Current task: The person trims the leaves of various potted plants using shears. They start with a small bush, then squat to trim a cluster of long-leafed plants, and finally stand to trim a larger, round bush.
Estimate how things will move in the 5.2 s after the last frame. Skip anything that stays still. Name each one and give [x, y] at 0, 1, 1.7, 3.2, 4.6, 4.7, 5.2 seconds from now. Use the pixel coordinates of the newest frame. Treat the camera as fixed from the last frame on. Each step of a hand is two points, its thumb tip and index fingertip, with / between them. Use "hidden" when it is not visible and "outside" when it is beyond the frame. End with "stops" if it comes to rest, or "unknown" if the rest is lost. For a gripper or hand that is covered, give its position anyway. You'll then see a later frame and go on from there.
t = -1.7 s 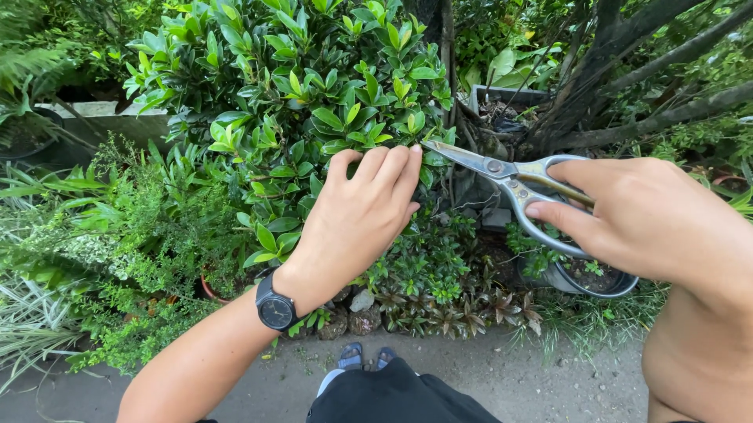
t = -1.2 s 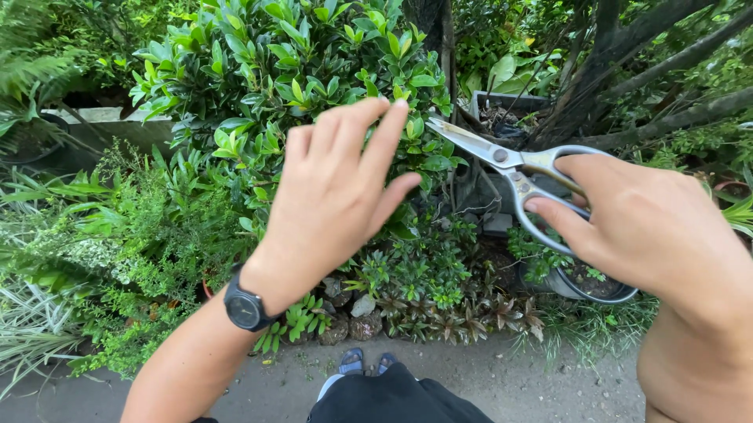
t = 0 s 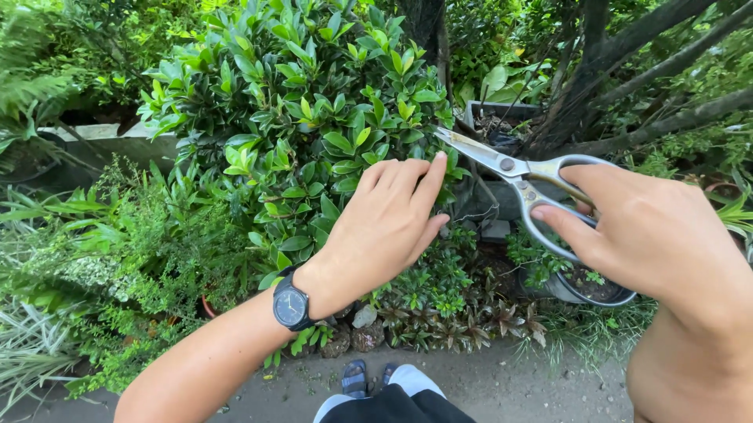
silver metal garden shears: [519, 172] [510, 121] [496, 129] [505, 110] [519, 134] [511, 135] [481, 128]
left hand: [441, 224]/[443, 159] [452, 174]/[425, 127] [455, 181]/[428, 137] [452, 187]/[426, 128] [413, 117]/[414, 112] [407, 112]/[411, 102] [399, 95]/[388, 90]
right hand: [542, 212]/[560, 184] [546, 148]/[551, 114] [525, 157]/[529, 127] [526, 138]/[536, 122] [548, 171]/[557, 136] [541, 168]/[552, 140] [512, 162]/[526, 137]

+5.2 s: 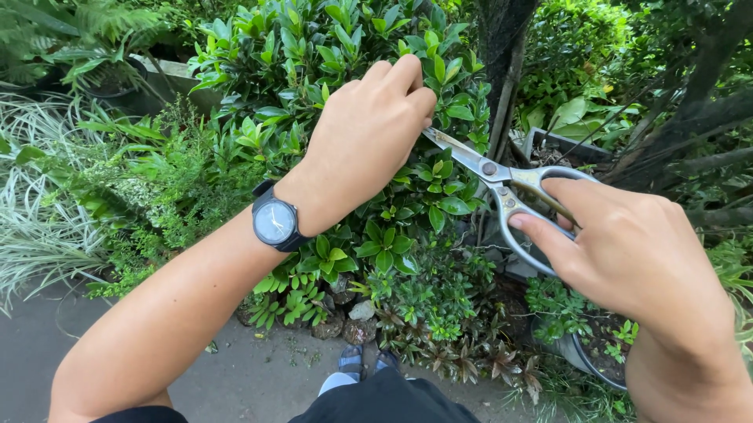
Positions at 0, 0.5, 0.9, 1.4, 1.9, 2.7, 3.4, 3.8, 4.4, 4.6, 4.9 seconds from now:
silver metal garden shears: [500, 176] [507, 184] [527, 184] [520, 188] [522, 187] [511, 177] [550, 167] [556, 169] [566, 139] [562, 135] [565, 122]
left hand: [425, 120]/[414, 112] [430, 115]/[416, 108] [432, 137]/[421, 123] [420, 134]/[418, 125] [438, 141]/[434, 132] [426, 125]/[419, 125] [479, 160]/[470, 149] [425, 63]/[443, 56] [416, 78]/[442, 94] [474, 40]/outside [476, 150]/[468, 87]
right hand: [521, 222]/[546, 199] [526, 227]/[544, 201] [549, 229]/[575, 194] [542, 229]/[569, 201] [544, 228]/[572, 202] [534, 220]/[558, 198] [567, 211]/[596, 181] [572, 210]/[598, 183] [578, 179]/[603, 153] [574, 175]/[598, 148] [574, 163]/[600, 134]

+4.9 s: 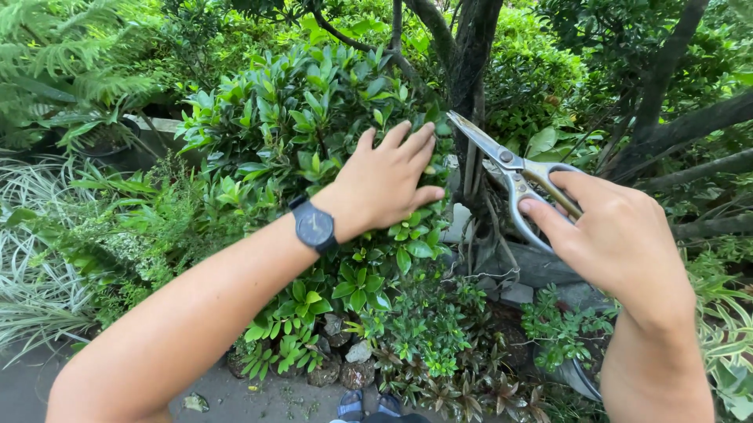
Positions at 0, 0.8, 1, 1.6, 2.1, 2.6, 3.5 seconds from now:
silver metal garden shears: [514, 167] [502, 152] [505, 150] [497, 154] [488, 153] [484, 155] [490, 156]
left hand: [441, 194]/[429, 138] [405, 76]/[393, 76] [398, 106]/[379, 95] [409, 122]/[414, 112] [411, 121]/[410, 114] stops
right hand: [526, 203]/[546, 175] [514, 186]/[534, 158] [517, 185]/[536, 156] [511, 186]/[529, 162] [501, 186]/[516, 167] [497, 185]/[515, 172] [503, 186]/[523, 175]

